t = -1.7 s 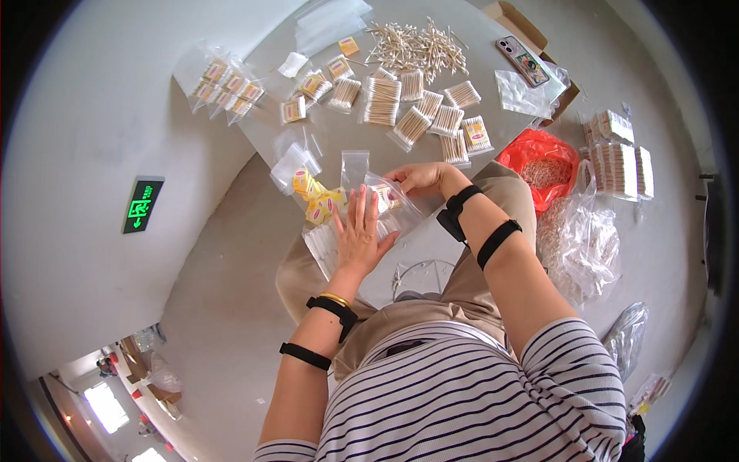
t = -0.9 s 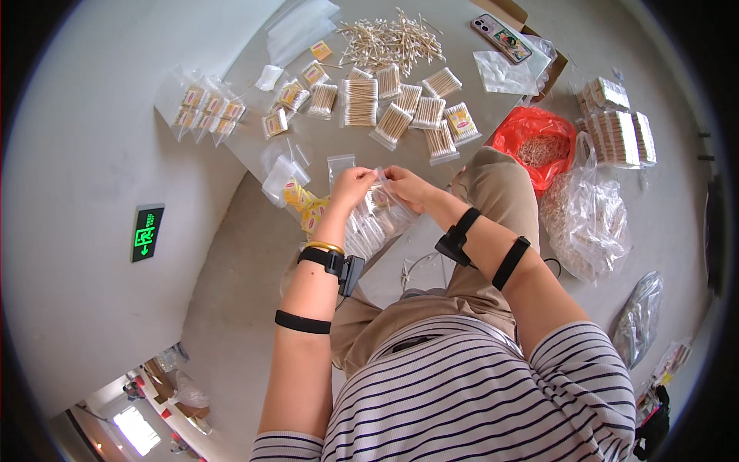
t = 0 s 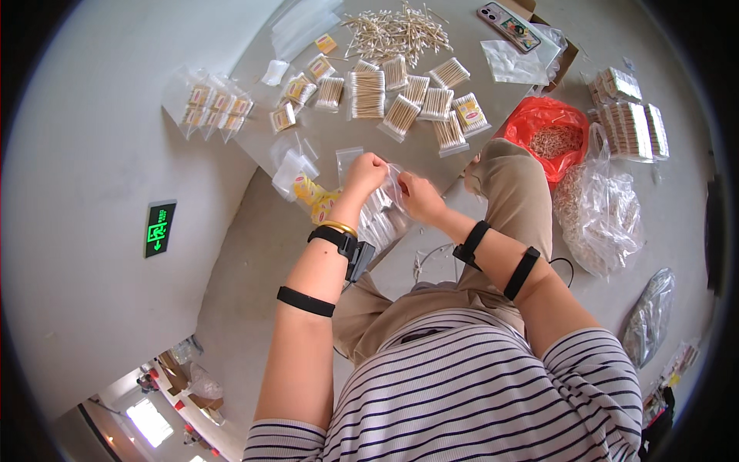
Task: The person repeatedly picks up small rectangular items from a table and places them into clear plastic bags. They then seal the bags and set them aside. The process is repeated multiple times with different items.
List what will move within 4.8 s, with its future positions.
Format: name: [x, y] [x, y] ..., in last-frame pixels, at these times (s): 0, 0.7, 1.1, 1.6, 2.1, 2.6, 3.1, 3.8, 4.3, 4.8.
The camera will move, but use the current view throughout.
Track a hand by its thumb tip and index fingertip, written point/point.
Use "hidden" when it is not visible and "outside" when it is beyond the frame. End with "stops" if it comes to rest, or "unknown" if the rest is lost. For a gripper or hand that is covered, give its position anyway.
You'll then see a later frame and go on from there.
large clear zip bag of cotton swab packs: [375, 216] [362, 220] [364, 217] [368, 222] [372, 233] [371, 227] [370, 220] [360, 219] [363, 223] [362, 225]
small cotton swab pack with yellow label: [301, 89] [301, 89] [301, 89] [301, 89] [307, 84] [296, 84] [454, 168] [401, 203] hidden hidden
left hand: [384, 168]/[382, 170] [403, 229]/[389, 192] [405, 225]/[392, 188] [413, 228]/[401, 193] [422, 233]/[410, 195] unknown
right hand: [396, 192]/[398, 186] [393, 190]/[400, 186] [398, 189]/[396, 187] [352, 110]/[356, 105] [297, 122]/[298, 106] [293, 98]/[299, 77] [457, 173]/[457, 155] [407, 204]/[389, 200] [402, 202]/[386, 196] [399, 204]/[386, 200]

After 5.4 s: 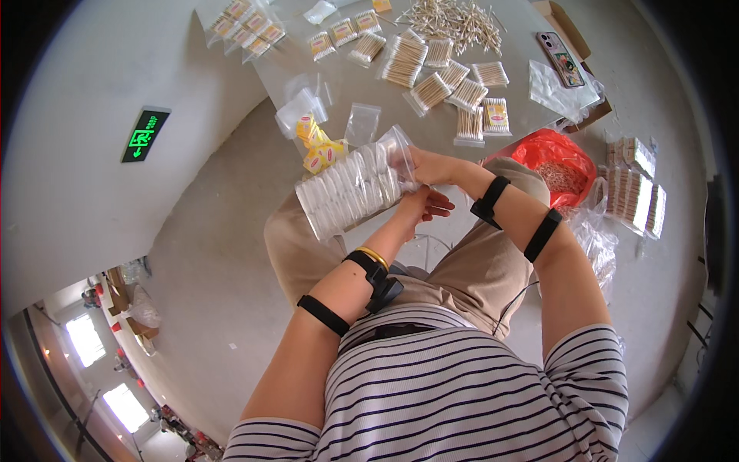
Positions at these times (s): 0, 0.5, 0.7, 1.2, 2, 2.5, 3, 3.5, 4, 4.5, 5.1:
large clear zip bag of cotton swab packs: [357, 185] [359, 181] [359, 182] [366, 182] [367, 186] [368, 186] [364, 186] [371, 182] [384, 174] stops
left hand: [427, 185]/[444, 200] [386, 201]/[390, 206] [334, 207]/[315, 178] [360, 213]/[332, 173] [405, 208]/[399, 166] [409, 207]/[403, 164] [326, 194]/[304, 170] [338, 194]/[313, 169] [353, 190]/[324, 167] [351, 189]/[325, 167] [401, 203]/[390, 164]
right hand: [403, 182]/[385, 167] [407, 172]/[404, 153] [410, 172]/[402, 144] [413, 181]/[390, 144] [413, 179]/[408, 164] [412, 177]/[397, 152] [411, 177]/[397, 154] [414, 166]/[406, 154] [422, 165]/[426, 153] [416, 166]/[420, 158] [420, 155]/[418, 156]

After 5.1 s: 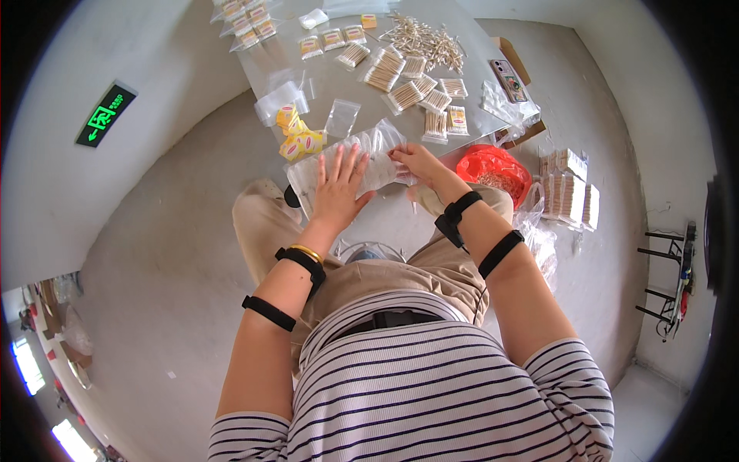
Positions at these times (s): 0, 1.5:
right hand: [387, 152]/[383, 155] [382, 145]/[373, 140]

